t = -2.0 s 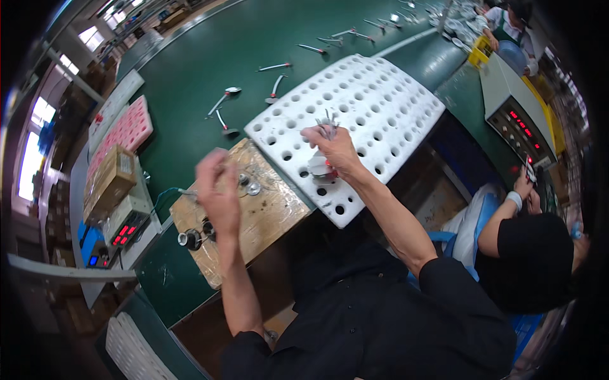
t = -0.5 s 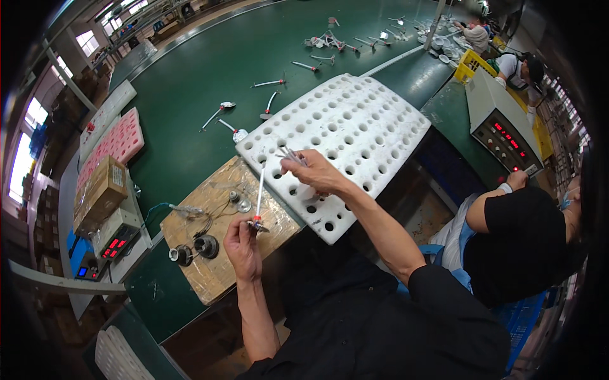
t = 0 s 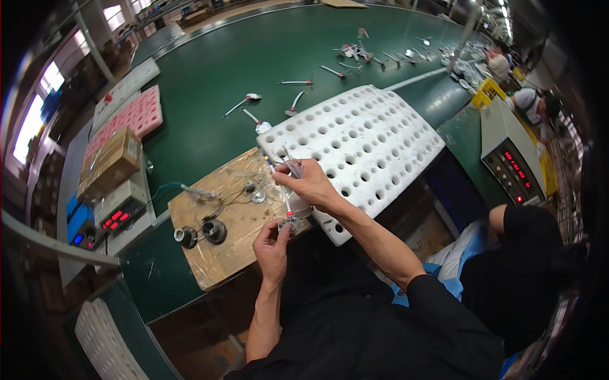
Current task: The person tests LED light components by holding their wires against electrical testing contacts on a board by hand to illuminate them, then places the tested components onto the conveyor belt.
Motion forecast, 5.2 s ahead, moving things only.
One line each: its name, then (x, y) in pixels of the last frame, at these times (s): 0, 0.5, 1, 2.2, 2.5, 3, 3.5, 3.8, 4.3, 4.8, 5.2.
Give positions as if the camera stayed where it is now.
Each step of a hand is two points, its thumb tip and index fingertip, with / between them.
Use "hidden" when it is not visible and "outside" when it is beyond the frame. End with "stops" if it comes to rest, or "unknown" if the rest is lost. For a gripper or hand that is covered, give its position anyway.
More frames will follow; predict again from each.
bunch of wired LED modules: (296, 171) (290, 184) (290, 192) (278, 179) (285, 177) (270, 179) (277, 175) (273, 175) (272, 175) (271, 175) (279, 179)
round LED module with white lead: (291, 218) (306, 224) (307, 229) (290, 218) (288, 218) (276, 210) (285, 207) (282, 207) stops
left hand: (282, 226)/(284, 222) (275, 221)/(271, 214) (256, 195)/(259, 193) (276, 236)/(274, 229) (270, 235)/(271, 229) (265, 237)/(261, 233) (267, 232)/(263, 229) (265, 234)/(262, 233) (264, 234)/(263, 236) (266, 233)/(267, 237) (266, 233)/(264, 230)
right hand: (275, 177)/(278, 178) (275, 196)/(279, 193) (276, 204)/(279, 202) (275, 187)/(283, 184) (274, 188)/(279, 183) (275, 187)/(280, 183) (285, 182)/(283, 174) (283, 181)/(282, 174) (283, 179)/(282, 175) (285, 178)/(282, 176) (274, 185)/(283, 181)

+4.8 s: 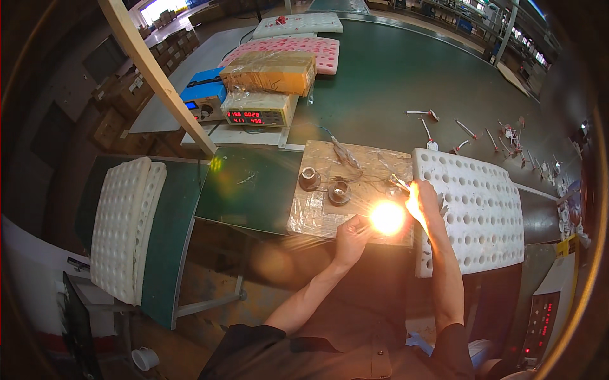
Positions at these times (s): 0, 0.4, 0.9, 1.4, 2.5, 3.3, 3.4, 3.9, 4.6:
bunch of wired LED modules: (404, 184) (411, 193) (445, 226) (444, 223) (447, 220) (436, 204) (429, 211) (425, 215) (424, 209)
round LED module with white lead: (388, 217) (386, 217) (385, 116) (411, 133) stops
left hand: (376, 226)/(374, 229) (378, 226)/(377, 223) (389, 134)/(383, 126) (429, 240)/(434, 227) (428, 222)/(431, 221) (421, 215)/(420, 215) (417, 223)/(414, 222) (408, 196)/(409, 189) (396, 204)/(397, 202)
right hand: (413, 195)/(411, 192) (405, 194)/(411, 196) (445, 202)/(440, 213) (443, 211)/(442, 219) (442, 209)/(443, 214) (433, 202)/(432, 197) (423, 206)/(424, 200) (412, 209)/(413, 217) (410, 203)/(410, 212)

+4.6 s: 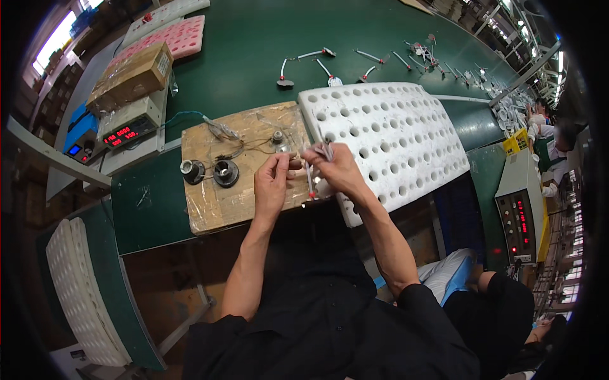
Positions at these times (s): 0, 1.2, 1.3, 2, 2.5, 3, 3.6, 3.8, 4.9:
bunch of wired LED modules: (326, 154) (343, 145) (344, 145) (349, 143) (348, 142) (310, 140) (366, 157) (368, 158) (361, 148)
round LED module with white lead: (311, 198) (295, 180) (295, 180) (300, 167) (300, 168) (291, 174) (300, 78) stops
left hand: (292, 161)/(294, 158) (280, 194)/(279, 187) (279, 199)/(278, 190) (282, 192)/(278, 188) (280, 190)/(280, 190) (283, 188)/(278, 185) (347, 172)/(349, 155) (354, 188)/(362, 171) (318, 192)/(320, 189)
right hand: (307, 154)/(312, 162) (304, 147)/(311, 143) (307, 147)/(314, 143) (315, 141)/(313, 137) (303, 146)/(315, 141) (298, 144)/(310, 149) (367, 129)/(349, 134) (368, 130)/(352, 135) (339, 140)/(332, 144)

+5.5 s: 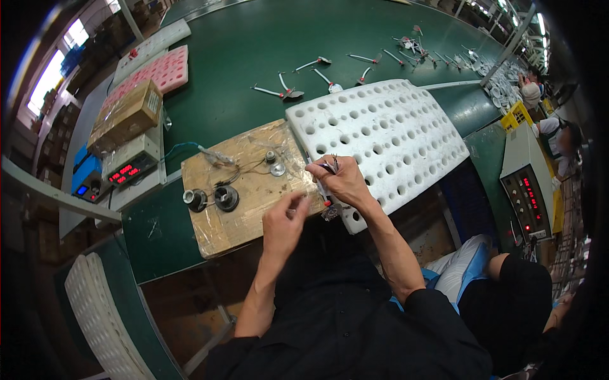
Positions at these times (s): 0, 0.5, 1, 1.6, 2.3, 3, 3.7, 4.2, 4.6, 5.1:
bunch of wired LED modules: (330, 168) (323, 176) (328, 157) (312, 153) (293, 156) (298, 153) (297, 153) (294, 154) (293, 155) (346, 155)
round LED module with white lead: (329, 208) (329, 215) (320, 206) (302, 196) (295, 196) (297, 187) (293, 187) (294, 188) (293, 188) (246, 145)
left hand: (309, 200)/(305, 197) (291, 164)/(292, 165) (308, 201)/(302, 185) (289, 214)/(287, 206) (279, 213)/(279, 207) (281, 210)/(275, 203) (277, 210)/(277, 209) (278, 211)/(279, 210) (279, 209)/(279, 209) (244, 165)/(236, 158)
right hand: (310, 169)/(313, 173) (302, 177)/(308, 184) (305, 154)/(309, 167) (303, 151)/(306, 150) (290, 163)/(298, 160) (299, 162)/(307, 154) (298, 164)/(302, 148) (300, 157)/(305, 155) (297, 159)/(302, 157) (326, 148)/(321, 158)

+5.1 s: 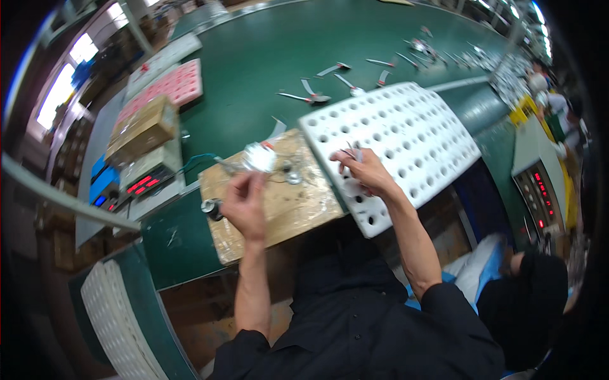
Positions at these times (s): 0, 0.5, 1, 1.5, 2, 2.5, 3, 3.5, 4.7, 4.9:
bunch of wired LED modules: (359, 161) (367, 174) (367, 168) (367, 164) (366, 173) (362, 176) (333, 170) (330, 164) (337, 174) (342, 156)
round LED module with white lead: (262, 155) (291, 119) stops
round LED module with white lead: hidden hidden hidden hidden (350, 183) (329, 182) (332, 220) (337, 217) (325, 210) (323, 200)
left hand: (260, 174)/(253, 168) (354, 196)/(357, 177) (358, 188)/(356, 177) (358, 183)/(355, 174) (345, 178)/(343, 179) (330, 179)/(336, 179) (333, 204)/(337, 206) (336, 206)/(336, 206) (309, 178)/(312, 174) (326, 207)/(317, 190)
right hand: (338, 155)/(335, 165) (349, 152)/(345, 158) (346, 160)/(346, 158) (347, 161)/(350, 165) (345, 159)/(345, 168) (349, 158)/(346, 170) (319, 170)/(321, 173) (313, 171)/(319, 174) (313, 164)/(315, 169) (317, 150)/(318, 155)

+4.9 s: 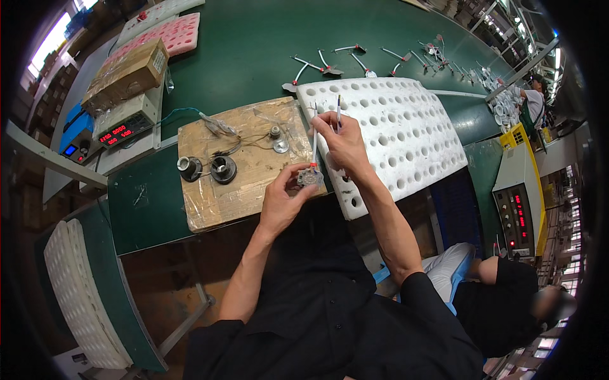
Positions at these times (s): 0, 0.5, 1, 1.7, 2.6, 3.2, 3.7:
bunch of wired LED modules: (339, 133) (310, 136) (296, 132) (299, 130) (301, 126) (301, 126) (300, 134)
round LED module with white lead: (310, 175) (301, 177) (292, 176) (291, 170) (293, 171) (294, 170) (289, 171)
left hand: (312, 183)/(305, 164) (293, 191)/(289, 183) (281, 187)/(282, 182) (278, 190)/(275, 189) (280, 191)/(279, 192) (280, 188)/(280, 189) (277, 186)/(275, 183)
right hand: (314, 122)/(314, 127) (300, 138)/(312, 141) (295, 143)/(305, 144) (306, 140)/(308, 140) (308, 134)/(308, 135) (308, 133)/(311, 136) (294, 139)/(307, 142)

